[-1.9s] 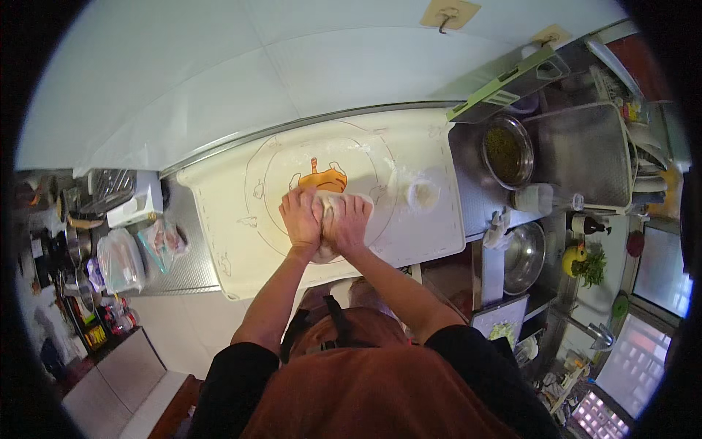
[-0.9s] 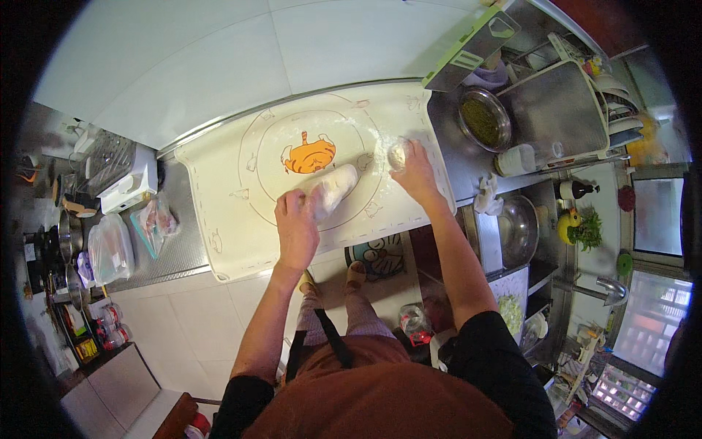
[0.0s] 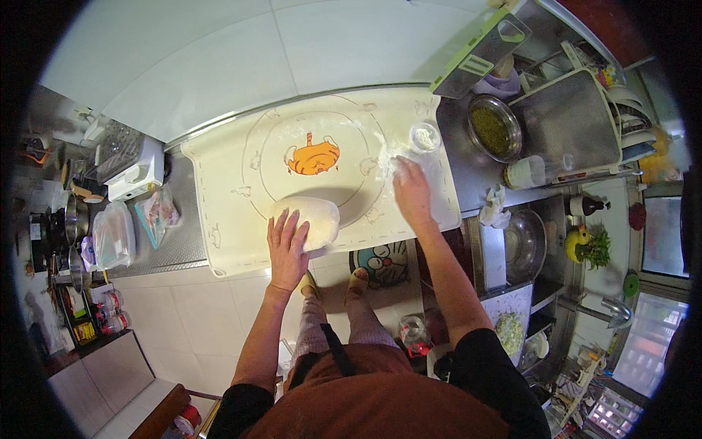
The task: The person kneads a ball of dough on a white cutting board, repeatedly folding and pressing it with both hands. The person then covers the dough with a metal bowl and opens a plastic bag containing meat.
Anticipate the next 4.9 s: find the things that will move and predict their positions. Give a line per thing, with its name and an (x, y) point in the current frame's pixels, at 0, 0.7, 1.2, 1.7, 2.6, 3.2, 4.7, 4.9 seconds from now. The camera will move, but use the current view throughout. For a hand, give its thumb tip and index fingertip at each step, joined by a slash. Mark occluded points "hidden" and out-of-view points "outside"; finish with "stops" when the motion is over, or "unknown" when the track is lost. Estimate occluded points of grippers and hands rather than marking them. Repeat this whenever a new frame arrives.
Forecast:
ball of white dough: (306, 223) (309, 221) (316, 234) (307, 203) (307, 199) (304, 176) (293, 178) (297, 166)
left hand: (303, 246)/(307, 224) (306, 250)/(314, 221) (304, 247)/(312, 218) (297, 195)/(294, 181) (282, 209)/(289, 201) (275, 173)/(280, 167) (282, 150)/(279, 149) (281, 133)/(279, 136)
right hand: (391, 180)/(397, 160) (340, 177)/(343, 157) (321, 221)/(332, 212) (305, 191)/(318, 180) (309, 173)/(319, 169) (323, 152)/(334, 143) (296, 155)/(305, 150) (299, 137)/(306, 138)

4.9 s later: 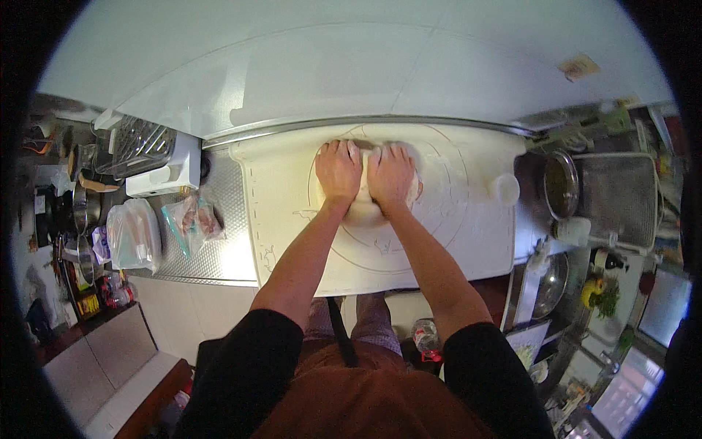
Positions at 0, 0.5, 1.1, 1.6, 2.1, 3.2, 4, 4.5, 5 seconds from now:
ball of white dough: (366, 187) (373, 250) (388, 207) (402, 219) (398, 236) (378, 242) (409, 190) (399, 257) (416, 229)
left hand: (352, 146)/(347, 147) (333, 261)/(336, 252) (362, 198)/(366, 184) (374, 218)/(367, 204) (399, 223)/(396, 207) (335, 238)/(343, 232) (405, 211)/(385, 192) (387, 245)/(380, 229) (428, 211)/(423, 202)
right hand: (373, 154)/(378, 155) (384, 243)/(390, 228) (398, 183)/(408, 174) (388, 180)/(397, 173) (404, 224)/(410, 213) (401, 232)/(408, 219) (416, 154)/(423, 153) (402, 243)/(403, 234) (427, 219)/(436, 212)

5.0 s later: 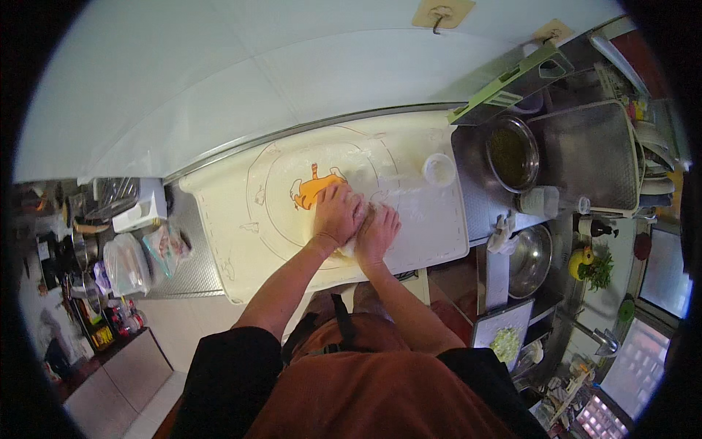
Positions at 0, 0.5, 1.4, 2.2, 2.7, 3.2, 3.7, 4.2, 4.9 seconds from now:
ball of white dough: (355, 225) (358, 187) (347, 210) (372, 242) (386, 230) (376, 195) (358, 241) (355, 203) (363, 204)
left hand: (363, 207)/(358, 198) (362, 154)/(355, 152) (318, 201)/(324, 198) (363, 239)/(354, 224) (387, 219)/(388, 203) (378, 158)/(371, 158) (336, 271)/(341, 267) (328, 213)/(326, 203) (344, 216)/(342, 206)
right hand: (366, 214)/(374, 205) (377, 157)/(382, 158) (371, 185)/(382, 180) (377, 228)/(384, 222) (391, 217)/(399, 205) (389, 171)/(395, 170) (367, 231)/(376, 219) (378, 175)/(390, 165) (362, 173)/(377, 168)

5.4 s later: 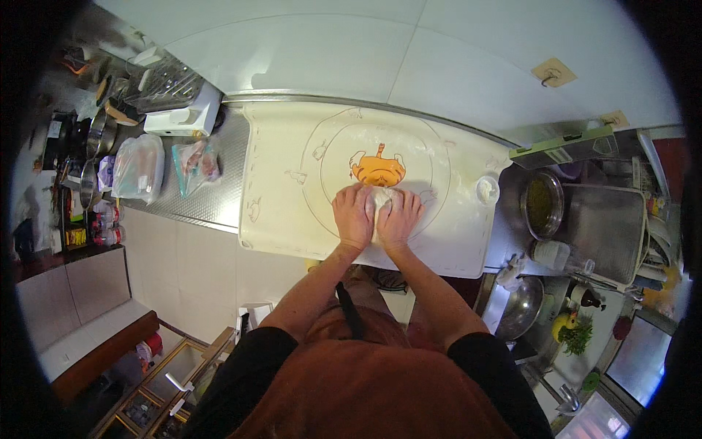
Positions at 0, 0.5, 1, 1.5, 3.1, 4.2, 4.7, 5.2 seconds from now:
ball of white dough: (378, 211) (374, 177) (378, 200) (377, 196) (364, 197) (355, 198) (387, 161) (360, 225)
left hand: (369, 202)/(368, 188) (365, 142)/(361, 142) (359, 185)/(365, 189) (353, 183)/(357, 180) (359, 172)/(360, 164) (324, 187)/(330, 185) (372, 156)/(367, 142) (351, 215)/(347, 201)
right hand: (384, 205)/(390, 194) (390, 153)/(395, 153) (393, 177)/(397, 171) (395, 183)/(407, 170) (373, 174)/(378, 170) (372, 190)/(380, 171) (403, 143)/(411, 142) (374, 207)/(377, 199)

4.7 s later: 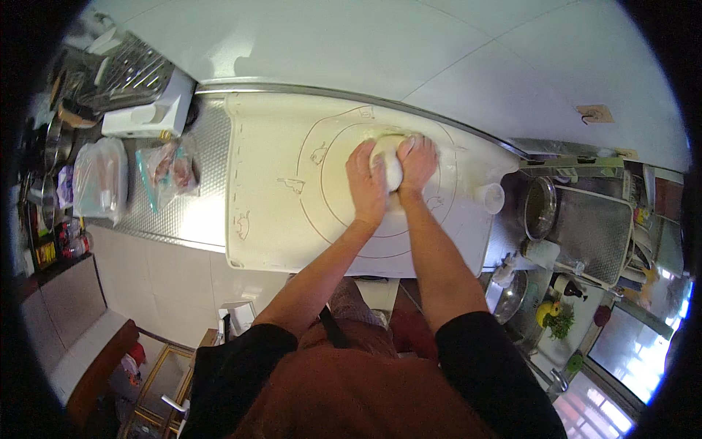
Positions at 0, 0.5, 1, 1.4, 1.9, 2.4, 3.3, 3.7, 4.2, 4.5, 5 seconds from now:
ball of white dough: (391, 162) (367, 237) (359, 215) (356, 189) (358, 178) (348, 212) (377, 195) (356, 246) (347, 189) (351, 180) (345, 216)
left hand: (380, 160)/(372, 143) (359, 228)/(352, 211) (355, 196)/(353, 181) (355, 157)/(351, 151) (352, 143)/(351, 146) (307, 207)/(314, 200) (359, 183)/(350, 169) (355, 239)/(352, 220) (341, 144)/(334, 144) (347, 135)/(340, 135) (294, 206)/(299, 201)
right hand: (405, 141)/(412, 139) (384, 218)/(386, 208) (371, 200)/(379, 187) (373, 168)/(377, 160) (377, 149)/(383, 144) (371, 196)/(380, 177) (374, 159)/(384, 151) (360, 236)/(367, 221) (366, 152)/(369, 148) (360, 145)/(367, 145) (365, 209)/(374, 193)

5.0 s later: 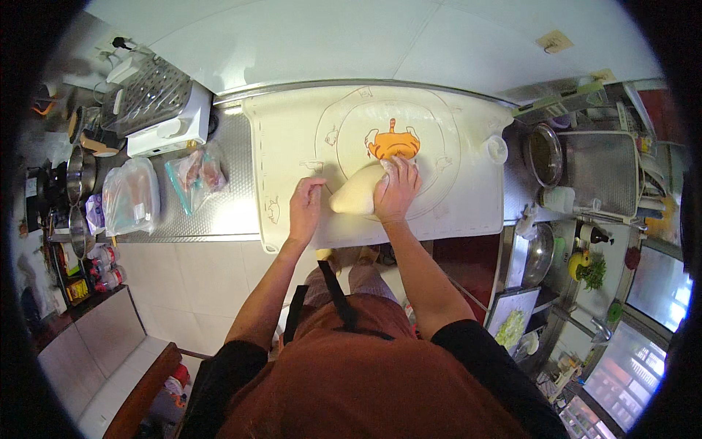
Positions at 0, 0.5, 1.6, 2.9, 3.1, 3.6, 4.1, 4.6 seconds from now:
ball of white dough: (364, 189) (383, 160) (373, 181) (369, 169) (374, 158) (384, 169) (401, 179) (368, 155)
left hand: (318, 187)/(321, 182) (360, 151)/(362, 141) (369, 160)/(367, 151) (341, 159)/(345, 156) (354, 152)/(351, 142) (377, 192)/(361, 153) (374, 214)/(370, 175) (358, 160)/(337, 148)
right hand: (381, 178)/(387, 163) (393, 135)/(400, 131) (371, 169)/(377, 159) (386, 153)/(394, 141) (389, 135)/(397, 130) (396, 142)/(399, 143) (476, 139)/(478, 138) (492, 128)/(488, 124)

